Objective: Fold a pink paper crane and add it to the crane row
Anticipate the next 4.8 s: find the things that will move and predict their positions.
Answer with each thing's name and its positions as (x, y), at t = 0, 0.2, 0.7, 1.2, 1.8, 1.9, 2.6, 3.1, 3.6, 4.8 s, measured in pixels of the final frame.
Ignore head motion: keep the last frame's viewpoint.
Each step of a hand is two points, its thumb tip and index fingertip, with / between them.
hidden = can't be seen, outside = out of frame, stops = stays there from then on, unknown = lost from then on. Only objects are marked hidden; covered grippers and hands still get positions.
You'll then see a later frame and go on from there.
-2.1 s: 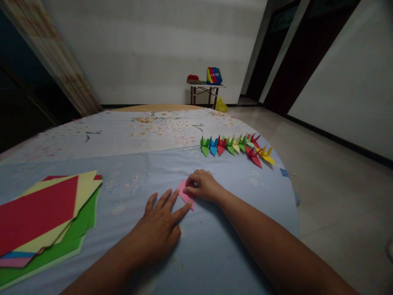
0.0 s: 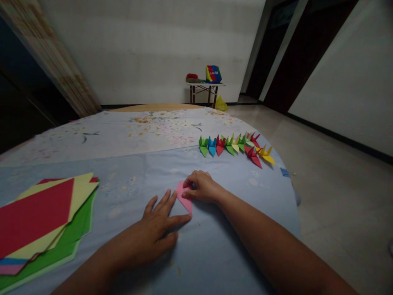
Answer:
left hand: (171, 234)/(189, 215) (175, 232)/(186, 204) (175, 235)/(189, 207) (178, 237)/(190, 210) (178, 233)/(186, 201) (179, 231)/(186, 201) (179, 232)/(187, 204) (174, 242)/(191, 217) (177, 222)/(185, 199) (173, 224)/(184, 203)

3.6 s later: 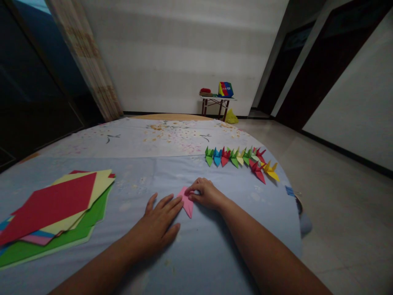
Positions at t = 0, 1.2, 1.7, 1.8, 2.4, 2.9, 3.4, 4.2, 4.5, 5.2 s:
left hand: (177, 224)/(187, 203) (174, 225)/(186, 207) (172, 228)/(190, 214) (172, 228)/(190, 215) (170, 232)/(190, 219) (173, 232)/(190, 213) (172, 230)/(190, 213) (172, 205)/(176, 190) (182, 194)/(183, 190) (180, 191)/(181, 191)
right hand: (189, 198)/(185, 193) (189, 198)/(184, 194) (189, 198)/(184, 194) (189, 198)/(184, 194) (189, 198)/(184, 194) (189, 198)/(183, 194) (189, 198)/(184, 194) (190, 199)/(190, 190) (185, 195)/(190, 186) (182, 193)/(185, 189)

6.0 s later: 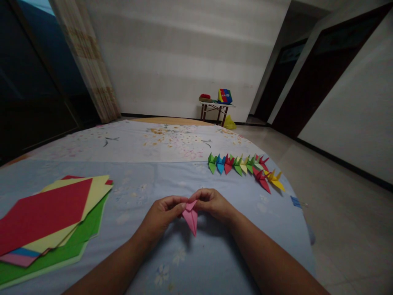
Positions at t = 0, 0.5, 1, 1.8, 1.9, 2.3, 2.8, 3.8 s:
left hand: (187, 203)/(189, 202) (189, 205)/(189, 205) (187, 203)/(188, 209) (186, 202)/(186, 208) (186, 202)/(185, 209) (183, 201)/(185, 198) (188, 204)/(188, 196) (187, 205)/(187, 210)
right hand: (192, 205)/(190, 201) (189, 204)/(191, 205) (189, 205)/(190, 206) (191, 202)/(189, 206) (192, 202)/(188, 206) (194, 196)/(189, 192) (195, 199)/(192, 197) (190, 199)/(187, 202)

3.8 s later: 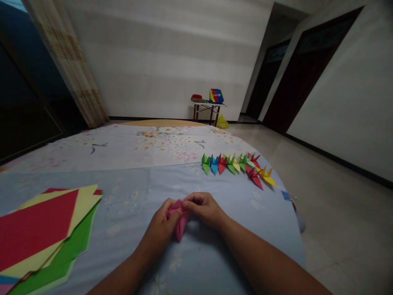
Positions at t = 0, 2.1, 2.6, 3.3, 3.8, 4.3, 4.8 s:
pink origami paper: (179, 218) (179, 211) (178, 213) (181, 214) (182, 212) (180, 210) (179, 207)
right hand: (184, 204)/(181, 207) (182, 199)/(180, 198) (182, 199)/(179, 198) (185, 198)/(182, 199) (177, 217)/(186, 197) (185, 211)/(184, 186) (186, 209)/(181, 192)

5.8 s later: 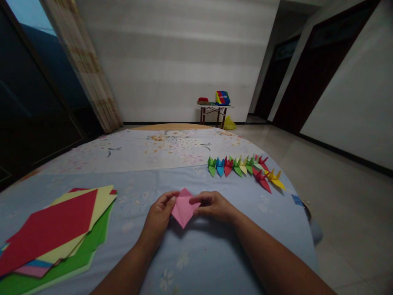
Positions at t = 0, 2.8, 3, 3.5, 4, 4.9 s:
right hand: (194, 215)/(190, 204) (193, 210)/(189, 207) (192, 212)/(190, 211) (191, 214)/(192, 211) (194, 199)/(197, 202) (191, 204)/(190, 203)

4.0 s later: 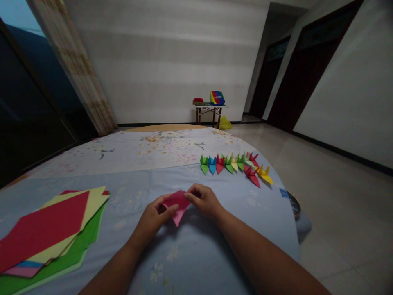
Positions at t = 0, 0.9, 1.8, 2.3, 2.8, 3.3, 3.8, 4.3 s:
left hand: (178, 205)/(177, 196) (180, 201)/(177, 199) (178, 200)/(178, 191) (180, 200)/(182, 200) (177, 198)/(175, 196) (178, 203)/(176, 199) (176, 201)/(174, 196) (176, 196)/(178, 199)
right hand: (184, 196)/(187, 198) (181, 201)/(180, 200) (185, 196)/(183, 199) (185, 196)/(186, 196) (181, 201)/(181, 196) (184, 194)/(179, 200) (182, 197)/(180, 193) (178, 203)/(177, 199)

